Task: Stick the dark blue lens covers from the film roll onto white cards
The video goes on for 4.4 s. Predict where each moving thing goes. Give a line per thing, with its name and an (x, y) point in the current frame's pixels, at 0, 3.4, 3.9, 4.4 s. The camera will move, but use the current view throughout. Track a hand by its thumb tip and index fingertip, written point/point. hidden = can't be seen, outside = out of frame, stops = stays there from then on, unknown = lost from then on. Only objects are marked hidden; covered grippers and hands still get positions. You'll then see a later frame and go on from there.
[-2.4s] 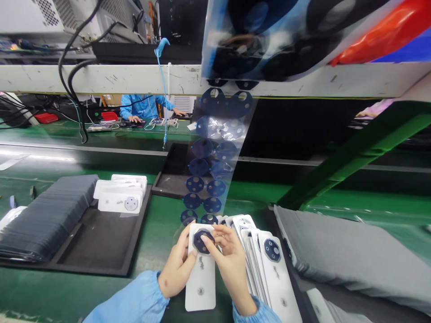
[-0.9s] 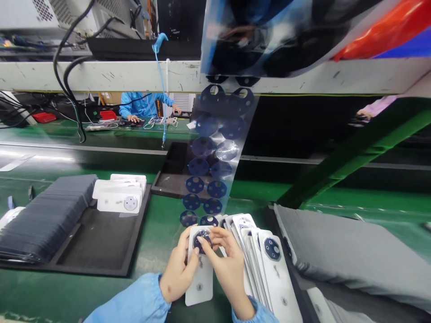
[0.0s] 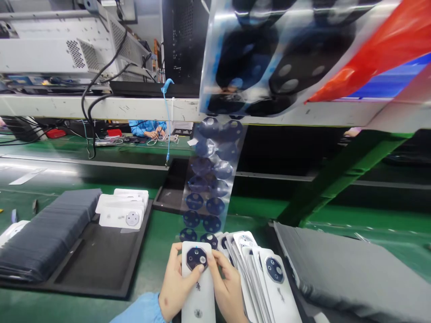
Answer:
white phone-shaped card: (198, 285) hidden (272, 286) (272, 286)
white phone-shaped card: (121, 216) (118, 223) (118, 221) (132, 239)
dark blue round lens cover: (197, 259) hidden (262, 264) (262, 264)
left hand: (203, 262)/(191, 250) (120, 226)/(125, 210) (124, 223)/(121, 214) (137, 222)/(144, 210)

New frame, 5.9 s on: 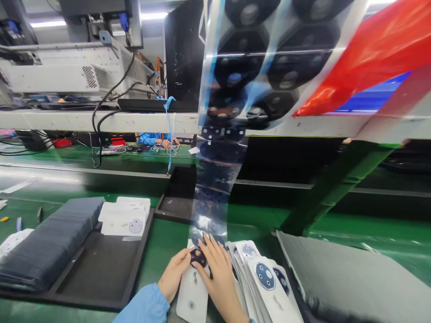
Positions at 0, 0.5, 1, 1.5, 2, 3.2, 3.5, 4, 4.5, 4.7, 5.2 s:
white phone-shaped card: (194, 285) (193, 283) (188, 274) (168, 247) (193, 280) (200, 286) (199, 288) (199, 287) (200, 286) (198, 280) (203, 288)
dark blue round lens cover: (198, 257) (197, 253) (192, 254) (193, 269) (206, 262) (202, 261) (203, 261) (203, 262) (200, 261) (195, 256) (201, 263)
left hand: (193, 253)/(200, 255) (194, 253)/(199, 261) (190, 249)/(191, 262) (167, 237)/(168, 232) (188, 254)/(176, 233) (197, 268)/(194, 243) (197, 270)/(194, 243) (199, 272)/(196, 247) (197, 266)/(190, 247) (196, 264)/(185, 243) (200, 269)/(197, 254)
right hand: (199, 261)/(198, 241) (204, 261)/(198, 253) (200, 267)/(190, 261) (193, 272)/(196, 263) (207, 260)/(208, 256) (204, 257)/(210, 246) (204, 257)/(209, 246) (203, 259)/(208, 249) (199, 261)/(209, 243) (199, 261)/(203, 245) (206, 254)/(207, 257)

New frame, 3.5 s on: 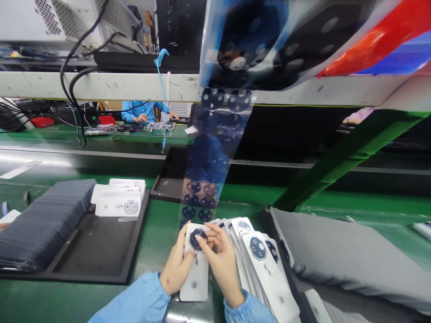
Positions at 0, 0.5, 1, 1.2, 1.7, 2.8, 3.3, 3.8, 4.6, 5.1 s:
white phone-shaped card: (195, 263) (195, 263) (196, 262) (194, 256) (198, 264) (195, 269) (192, 253) (274, 276) (279, 273) (279, 273)
dark blue round lens cover: (199, 239) (199, 239) (195, 238) (191, 234) (196, 240) (197, 242) (188, 231) (269, 248) (271, 251) (271, 251)
left hand: (193, 247)/(190, 222) (194, 249)/(192, 226) (193, 244)/(186, 226) (192, 242)/(181, 223) (196, 247)/(193, 232) (197, 244)/(193, 230) (191, 238)/(184, 237) (163, 227)/(162, 216) (118, 212)/(114, 201) (123, 201)/(113, 186)
right hand: (200, 235)/(205, 225) (199, 237)/(204, 228) (195, 239)/(205, 222) (195, 239)/(198, 224) (202, 233)/(203, 235) (206, 238)/(200, 232) (187, 271)/(197, 235) (261, 272)/(270, 249) (210, 261)/(208, 236) (202, 247)/(202, 222)

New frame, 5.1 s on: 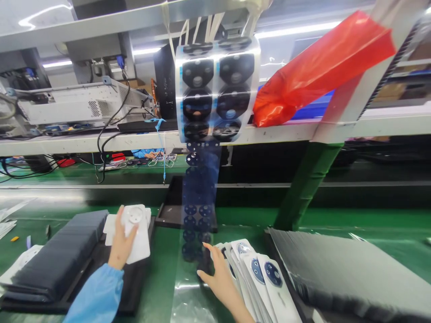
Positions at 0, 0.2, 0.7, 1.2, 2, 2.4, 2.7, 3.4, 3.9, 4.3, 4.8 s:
white phone-shaped card: (136, 233) (163, 253) (178, 271) (178, 266) (187, 275) (196, 290) stops
dark blue round lens cover: hidden (202, 273) (199, 264) (195, 269) (206, 268) (202, 267) stops
clear film strip of lens covers: (200, 203) (200, 203) (201, 196) (196, 193) (198, 189) stops
left hand: (136, 225)/(128, 212) (162, 246)/(168, 241) (186, 255)/(183, 263) (183, 253)/(180, 265) (183, 260)/(175, 242) (196, 274)/(195, 255) stops
right hand: (206, 272)/(205, 245) (203, 276)/(202, 251) (200, 264)/(199, 259) (204, 266)/(198, 268) (208, 261)/(211, 264) (203, 262)/(207, 268) stops

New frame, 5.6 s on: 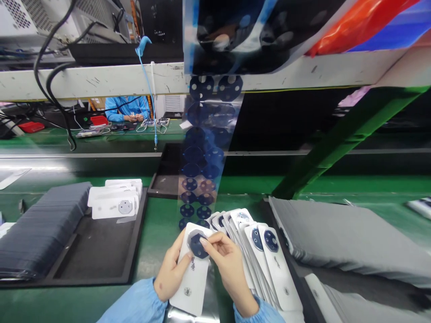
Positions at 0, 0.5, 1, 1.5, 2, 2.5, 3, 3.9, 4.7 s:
white phone-shaped card: (192, 269) (192, 269) (192, 270) (192, 270) (191, 270) (192, 260) (193, 267) (193, 272) (197, 269)
left hand: (192, 249)/(189, 225) (192, 251)/(190, 226) (193, 252)/(190, 227) (193, 252)/(191, 227) (193, 249)/(195, 237) (192, 246)/(185, 237) (196, 252)/(187, 243) (190, 243)/(191, 243) (191, 246)/(192, 236)
right hand: (203, 239)/(208, 246) (201, 240)/(205, 245) (201, 239)/(205, 245) (201, 240)/(205, 245) (199, 242)/(201, 246) (198, 245)/(200, 234) (190, 247)/(191, 242) (197, 241)/(190, 240) (190, 246)/(189, 239)

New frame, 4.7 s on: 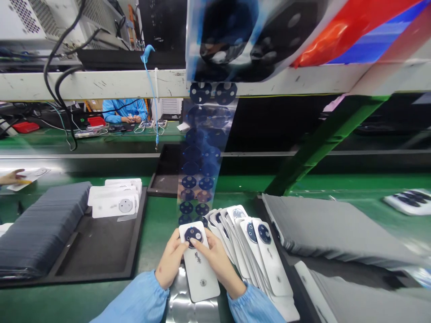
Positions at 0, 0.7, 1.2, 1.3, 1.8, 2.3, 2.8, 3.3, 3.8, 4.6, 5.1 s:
white phone-shaped card: (114, 206) (114, 206) (114, 206) (114, 206) (114, 206) (114, 206) (113, 207) (135, 206) (176, 240) (187, 246) (177, 238)
dark blue round lens cover: hidden hidden hidden hidden hidden (188, 225) (188, 225) (188, 225) (185, 227) (189, 226) (183, 242)
left hand: (192, 239)/(192, 231) (200, 246)/(199, 236) (195, 241)/(191, 231) (191, 239)/(186, 229) (178, 230)/(185, 227) (147, 223)/(148, 213) (123, 212)/(120, 197) (133, 193)/(128, 183) (175, 217)/(178, 219) (188, 233)/(192, 235) (174, 221)/(177, 220)
right hand: (191, 239)/(190, 233) (196, 233)/(197, 235) (199, 238)/(198, 224) (192, 252)/(198, 223) (252, 243)/(258, 225) (253, 248)/(258, 231) (206, 242)/(207, 220) (200, 229)/(202, 210) (197, 225)/(197, 215) (199, 235)/(191, 227) (190, 243)/(181, 243)

